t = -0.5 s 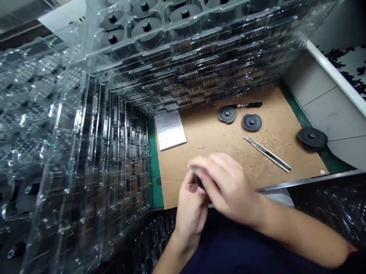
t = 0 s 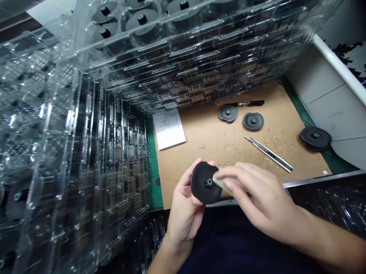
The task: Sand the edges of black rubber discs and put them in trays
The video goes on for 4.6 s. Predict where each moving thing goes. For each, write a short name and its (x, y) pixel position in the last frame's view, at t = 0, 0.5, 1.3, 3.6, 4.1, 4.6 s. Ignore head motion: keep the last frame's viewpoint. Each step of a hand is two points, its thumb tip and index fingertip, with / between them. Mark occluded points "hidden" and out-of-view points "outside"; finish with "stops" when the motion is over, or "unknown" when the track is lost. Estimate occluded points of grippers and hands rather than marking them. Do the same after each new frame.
black rubber disc: (206, 183) (204, 185) (201, 188) (214, 216) (218, 230) (221, 239)
small white sanding block: (221, 183) (204, 173) (212, 182) (231, 167) (216, 219) (194, 231)
right hand: (225, 189)/(210, 183) (211, 173)/(197, 178) (224, 189)/(201, 187) (234, 167)/(223, 164) (226, 231)/(205, 228) (229, 226)/(205, 226)

